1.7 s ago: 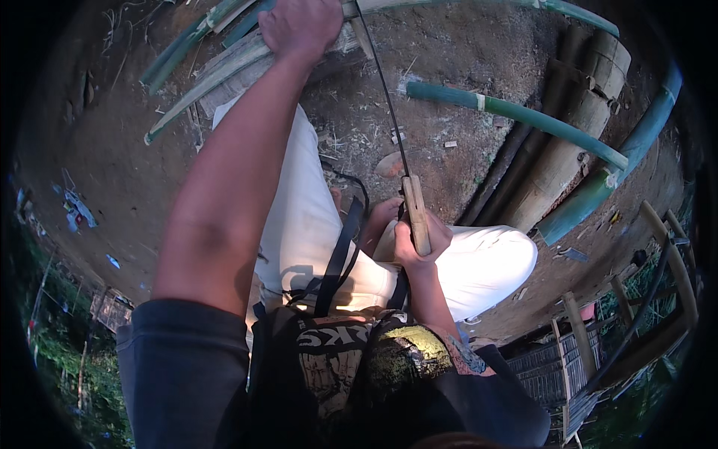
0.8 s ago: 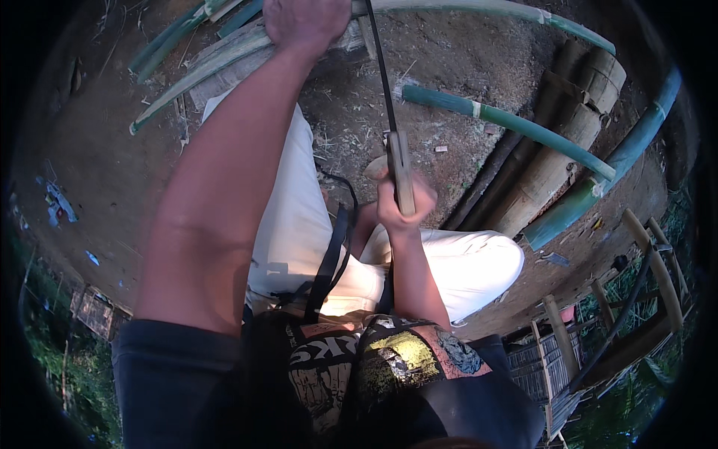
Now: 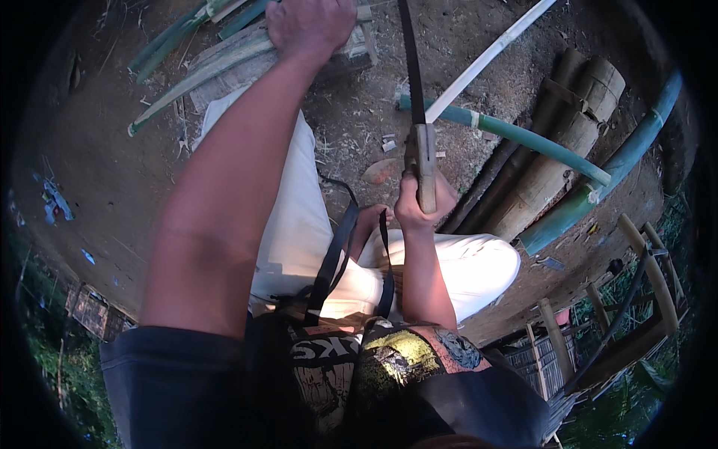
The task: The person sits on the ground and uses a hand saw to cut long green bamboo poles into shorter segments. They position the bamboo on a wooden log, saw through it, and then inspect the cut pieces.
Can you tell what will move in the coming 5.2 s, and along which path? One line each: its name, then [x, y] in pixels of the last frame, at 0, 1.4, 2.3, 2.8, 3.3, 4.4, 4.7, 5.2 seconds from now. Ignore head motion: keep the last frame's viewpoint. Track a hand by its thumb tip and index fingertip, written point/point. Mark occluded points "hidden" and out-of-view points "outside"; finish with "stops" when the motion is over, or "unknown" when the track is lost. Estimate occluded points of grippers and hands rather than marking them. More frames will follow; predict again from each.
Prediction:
hand saw with wooden handle: [417, 107] [400, 162] [399, 183] stops
wide green split bamboo piece: [510, 130] [510, 130] [408, 161] [219, 64] [231, 64] [226, 94] [223, 114] [227, 120]
narrow pale green bamboo strip: [241, 55] [237, 40] [237, 40] hidden hidden hidden hidden [247, 79]
left hand: outside/[319, 1] outside [152, 145]/[157, 136] [145, 111]/[154, 98] [154, 117]/[156, 105] [139, 132]/[144, 122] [151, 133]/[158, 127] [156, 134]/[156, 133]
right hand: [408, 180]/[406, 176] [398, 225]/[402, 217] [434, 185]/[420, 149] [227, 65]/[205, 56] [328, 7]/outside [340, 114]/[333, 70] [250, 204]/[216, 188] [251, 212]/[209, 199]

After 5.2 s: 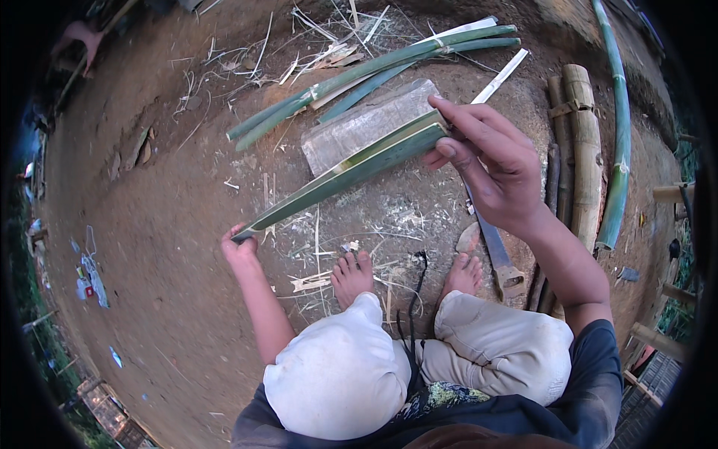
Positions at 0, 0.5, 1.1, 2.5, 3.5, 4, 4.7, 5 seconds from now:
wide green split bamboo piece: [342, 180] [337, 163] [323, 160] [347, 175] [291, 172] [261, 163] [331, 116] [352, 81]
narrow pale green bamboo strip: [342, 166] [341, 150] [330, 142] [348, 167] hidden hidden hidden hidden
left hand: [230, 229]/[231, 228] [213, 227]/[219, 219] [209, 214]/[213, 193] [216, 237]/[225, 233] [194, 188]/[205, 165] [208, 92]/[243, 79] [462, 151]/[447, 146] [469, 122]/[477, 91]
right hand: [445, 146]/[434, 100] [465, 117]/[459, 84] [487, 106]/[484, 93] [458, 129]/[448, 111] [445, 166]/[434, 167] [405, 220]/[402, 211] [475, 152]/[474, 130] [466, 165]/[470, 160]

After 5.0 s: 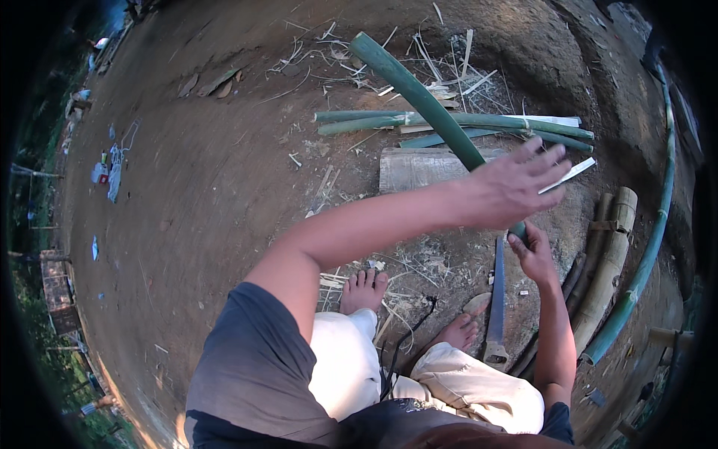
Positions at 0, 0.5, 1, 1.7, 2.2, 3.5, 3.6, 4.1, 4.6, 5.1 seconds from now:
wide green split bamboo piece: [443, 123] [449, 147] [477, 179] [479, 192] [437, 160] [439, 165] [440, 162] [451, 166] [440, 170] [437, 167]
left hand: [526, 202]/[543, 179] [358, 42]/[406, 41] [436, 86]/[460, 93] [389, 91]/[453, 138] [317, 109]/[343, 108] [502, 154]/[493, 145] [501, 152]/[493, 143] [510, 186]/[507, 163] [512, 188]/[504, 167] [523, 179]/[518, 149]
right hand: [504, 237]/[509, 234] [485, 264]/[493, 271] [492, 256]/[495, 262] [509, 242]/[514, 248] [526, 215]/[529, 211] [523, 199]/[526, 176] [528, 227]/[541, 203] [463, 375]/[478, 359] [510, 308]/[518, 304] [536, 173]/[537, 171]

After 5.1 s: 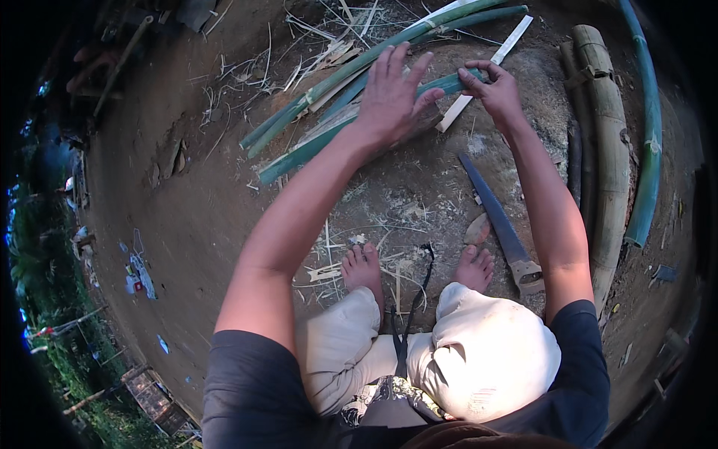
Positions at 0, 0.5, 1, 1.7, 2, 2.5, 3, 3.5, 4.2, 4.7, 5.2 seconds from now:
wide green split bamboo piece: [350, 127] [373, 115] [391, 108] [356, 123] [359, 123] [359, 126] [361, 129] [376, 118] [387, 109] [367, 120] [373, 117]
left hand: [433, 85]/[416, 59] [239, 273]/[299, 267] [403, 127]/[403, 91] [271, 173]/[271, 163] [277, 173]/[272, 163] [277, 174]/[273, 168] [273, 178]/[273, 175] [261, 180]/[253, 179] [389, 64]/[388, 71] [352, 75]/[355, 92] [361, 84]/[361, 96]
right hand: [460, 68]/[465, 65] [466, 77]/[472, 74] [461, 77]/[481, 65] [487, 69]/[490, 61] [489, 69]/[491, 61] [489, 69]/[492, 59] [481, 69]/[485, 62] [461, 71]/[473, 60] [445, 74]/[457, 64] stops

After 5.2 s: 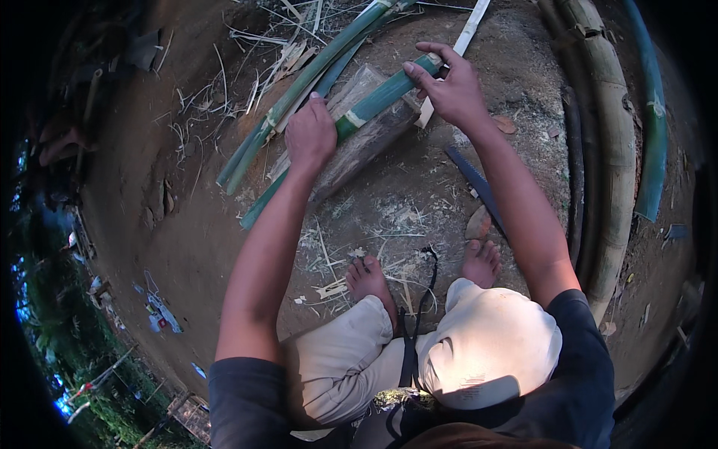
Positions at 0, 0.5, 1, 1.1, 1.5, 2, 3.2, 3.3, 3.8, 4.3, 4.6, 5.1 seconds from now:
hand saw with wooden handle: [482, 193] [482, 193] [509, 227] [532, 237] [482, 123] [478, 134] [453, 92] [453, 91] [470, 104] [488, 140] [444, 81] [460, 108]
left hand: [318, 94]/[323, 105] [314, 108]/[320, 104] [309, 104]/[314, 102] [309, 104]/[314, 102] [310, 104]/[315, 102] [310, 106]/[317, 104] [316, 104]/[320, 103] [312, 107]/[316, 105] [312, 103]/[318, 101] [309, 106]/[314, 105] [312, 107]/[316, 103] [305, 106]/[312, 103]
right hand: [407, 68]/[421, 49] [530, 300]/[532, 274] [531, 294]/[532, 280] [533, 301]/[540, 290] [515, 207]/[523, 204] [504, 208]/[514, 204] [480, 161]/[480, 162] [479, 157]/[481, 162] [491, 169]/[494, 172] [508, 210]/[508, 203] [470, 146]/[471, 145] [484, 180]/[489, 180]

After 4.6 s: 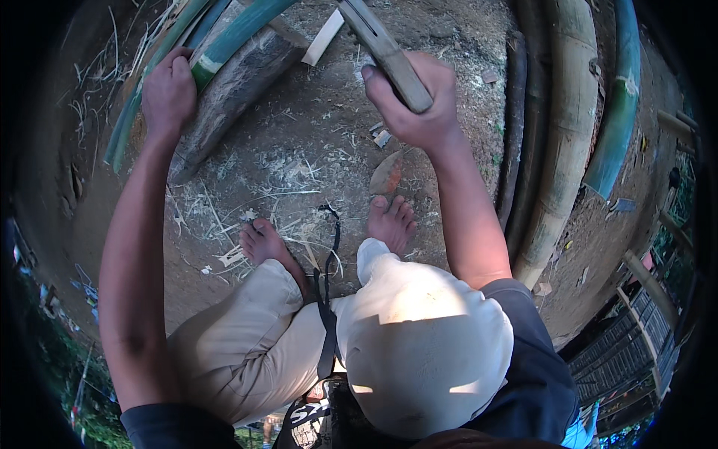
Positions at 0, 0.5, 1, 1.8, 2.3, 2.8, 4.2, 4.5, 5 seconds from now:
hand saw with wooden handle: [350, 9] [363, 39] [418, 110] [383, 70] [456, 112] [427, 114] [492, 21] [404, 19] [375, 31]
wide green split bamboo piece: [203, 73] [205, 78] [211, 70] [213, 75] [211, 71] [216, 93] [303, 191] [311, 194] [311, 194]
narrow pale green bamboo strip: hidden hidden hidden hidden hidden [208, 74] [208, 74] [208, 74] [198, 100]
left hand: [181, 56]/[191, 51] [174, 58]/[186, 51] [177, 54]/[188, 47] [177, 61]/[191, 54] [184, 55]/[176, 43] [208, 124]/[185, 105] [433, 218]/[406, 207] [150, 68]/[154, 81] outside/[230, 21]
right hand: [372, 86]/[373, 85] [389, 130]/[395, 130] [434, 201]/[434, 174] [412, 159]/[414, 157] [461, 224]/[464, 223] [443, 218]/[443, 219] [515, 163]/[488, 177] [438, 149]/[434, 162] [419, 145]/[420, 153]

